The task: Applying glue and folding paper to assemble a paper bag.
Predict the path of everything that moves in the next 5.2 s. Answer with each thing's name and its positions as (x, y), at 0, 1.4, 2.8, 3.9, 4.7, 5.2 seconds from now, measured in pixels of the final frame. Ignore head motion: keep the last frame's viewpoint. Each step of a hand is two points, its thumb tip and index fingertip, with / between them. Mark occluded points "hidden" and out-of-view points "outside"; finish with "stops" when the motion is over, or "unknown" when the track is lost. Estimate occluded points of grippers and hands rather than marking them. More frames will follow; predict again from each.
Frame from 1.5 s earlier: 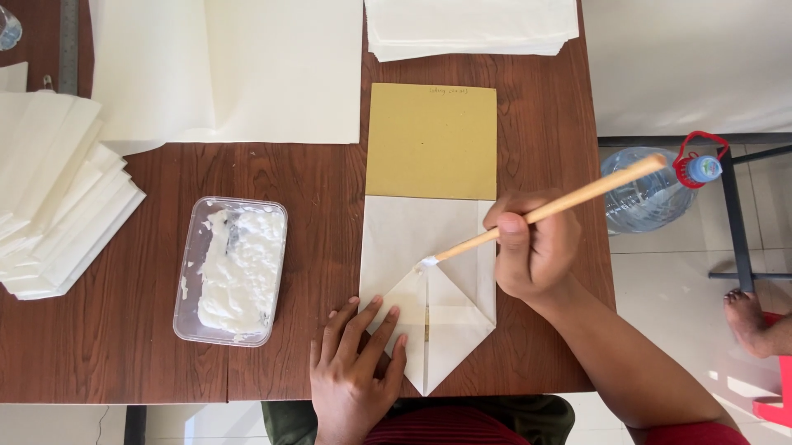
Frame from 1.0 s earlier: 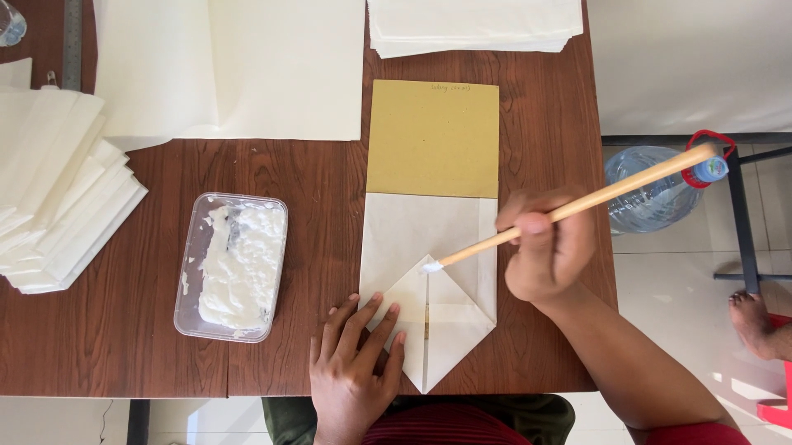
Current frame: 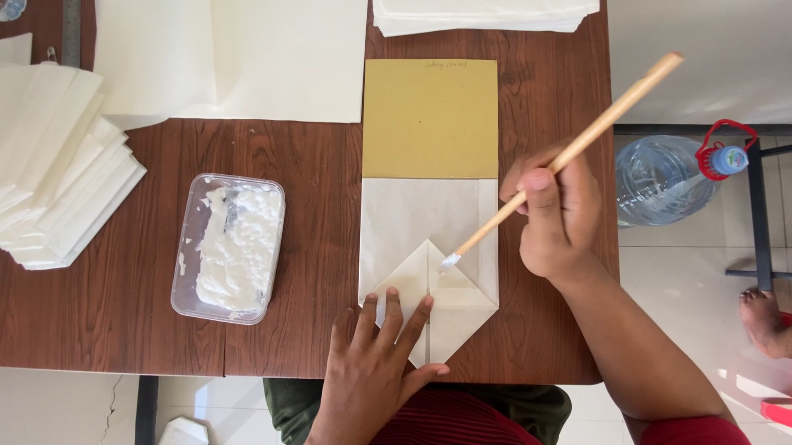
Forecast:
wooden-handled glue brush: (561, 161) (557, 177) (530, 434) (509, 427) (530, 441) outside
left hand: (451, 371)/(428, 297) (453, 374)/(428, 297) (389, 329)/(382, 332) (386, 323)/(385, 318) stops
right hand: (536, 173)/(525, 184) (520, 184)/(514, 193) outside (550, 439)/outside outside outside

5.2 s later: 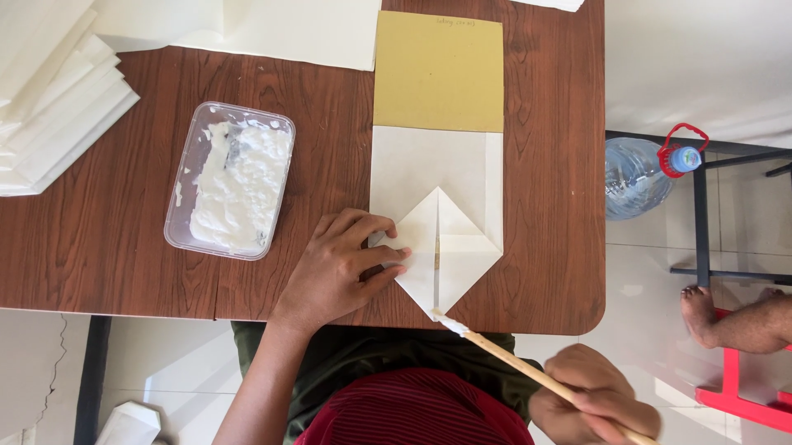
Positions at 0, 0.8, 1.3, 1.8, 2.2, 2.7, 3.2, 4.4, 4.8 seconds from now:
wooden-handled glue brush: (544, 379) (561, 383) (577, 380) (583, 214) (238, 54) (229, 111) stops
white paper bag with yellow cardboard insert: (437, 187) (437, 187) (437, 187) (437, 187) (437, 187) (437, 187) (437, 187) (443, 205) (443, 204)
left hand: (401, 262)/(403, 256) (405, 262)/(406, 258) (403, 264)/(406, 257) (412, 331)/(401, 271) (404, 335)/(396, 276) (395, 274)/(382, 279) (404, 260)/(406, 239) (413, 240)/(412, 241) (413, 242)/(415, 244)
right hand: (620, 417)/(590, 396) (617, 419)/(595, 392) (642, 408)/(614, 385) (721, 223)/(678, 200) (194, 35)/(234, 67) (180, 87)/(240, 101) (479, 226)/(472, 213) (472, 242)/(473, 243) (477, 246)/(476, 246)

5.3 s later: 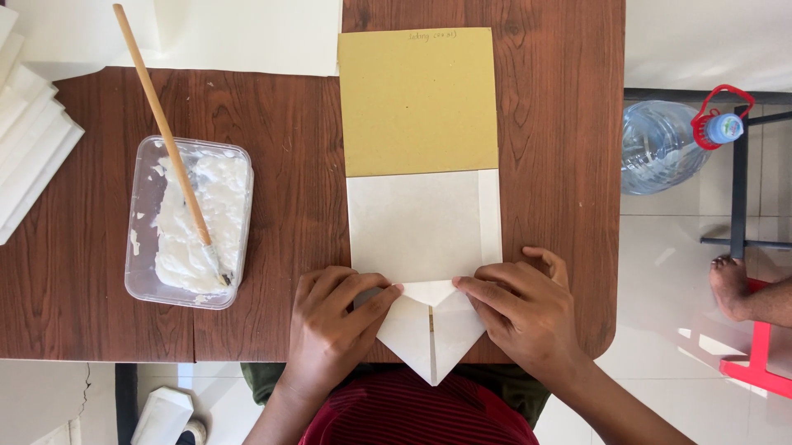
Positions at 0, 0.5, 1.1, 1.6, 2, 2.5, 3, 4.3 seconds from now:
white paper bag with yellow cardboard insert: (424, 229) (428, 234) (426, 231) (433, 234) (437, 237) (443, 241) stops
left hand: (384, 288)/(399, 290) (392, 297)/(389, 291) (390, 295)/(384, 290) (387, 298)/(389, 291) (393, 316)/(402, 291) (392, 315)/(408, 299) (389, 312)/(408, 300) (399, 332)/(423, 324)
right hand: (475, 278)/(461, 283) (479, 285)/(465, 288) (465, 290)/(456, 295) (463, 303)/(452, 302) (467, 317)/(456, 308) (466, 323)/(454, 317) (470, 322)/(458, 320) (445, 366)/(449, 323)

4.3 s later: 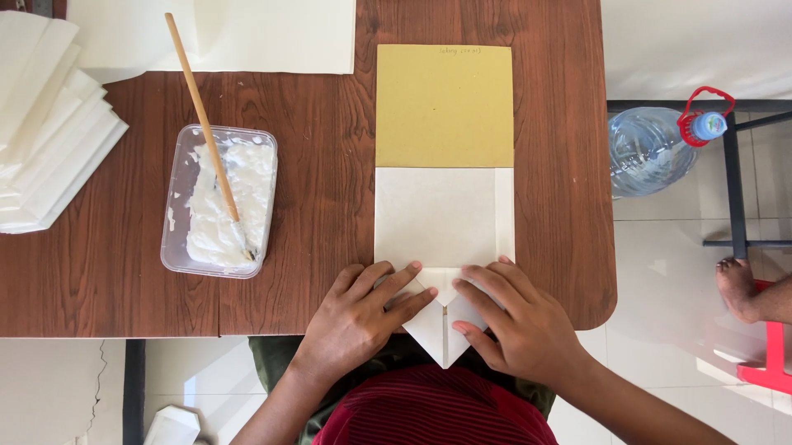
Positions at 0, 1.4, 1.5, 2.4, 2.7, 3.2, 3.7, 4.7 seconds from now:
wooden-handled glue brush: (208, 136) (208, 136) (208, 136) (208, 136) (208, 136) (208, 136) (216, 145) (225, 126)
left hand: (410, 300)/(432, 289) (400, 318)/(428, 297) (399, 325)/(428, 303) (414, 352)/(434, 317) (385, 359)/(387, 340) (399, 354)/(404, 352) (366, 380)/(370, 385) (306, 389)/(305, 386)
right hand: (454, 325)/(456, 286) (447, 377)/(443, 310) (450, 384)/(443, 316) (443, 344)/(448, 318) (503, 294)/(498, 293) (461, 236)/(436, 227) (150, 94)/(192, 123) (151, 157)/(183, 160)

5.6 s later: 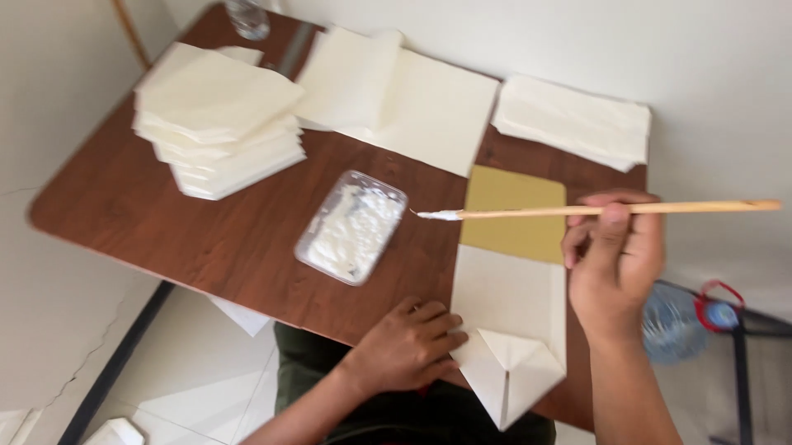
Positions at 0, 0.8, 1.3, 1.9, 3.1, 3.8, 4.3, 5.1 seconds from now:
wooden-handled glue brush: (594, 210) outside outside outside outside outside (487, 160) (352, 186)
white paper bag with yellow cardboard insert: (511, 302) (514, 263) stops
left hand: (459, 366)/(460, 340) (511, 321)/(515, 302) (516, 318)/(543, 297) (518, 318)/(545, 297) (521, 316)/(547, 296) (512, 324)/(527, 309) (488, 405)/(494, 320) (467, 391)/(452, 345)
right hand: (616, 215)/(596, 215) outside outside outside outside outside (484, 153)/(481, 173) (495, 279)/(495, 273)

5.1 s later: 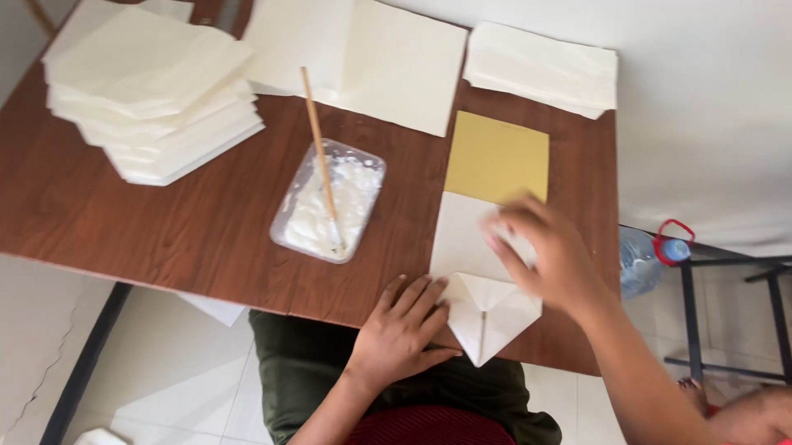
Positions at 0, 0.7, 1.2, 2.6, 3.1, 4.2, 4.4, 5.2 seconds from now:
white paper bag with yellow cardboard insert: (483, 241) (473, 255) (475, 261) (474, 256) (481, 261) stops
left hand: (465, 350)/(444, 307) (466, 344)/(464, 332) (472, 336)/(468, 337) (477, 339)/(472, 328) (481, 336)/(485, 336) (481, 330)/(476, 322) (480, 326)/(474, 321) (490, 308)/(478, 305)
right hand: (485, 237)/(484, 231) (509, 355)/(519, 339) (518, 345)/(526, 349) (522, 341)/(523, 333) (528, 358)/(534, 345) (513, 338)/(520, 334) (513, 335)/(518, 333) (506, 321)/(510, 323)

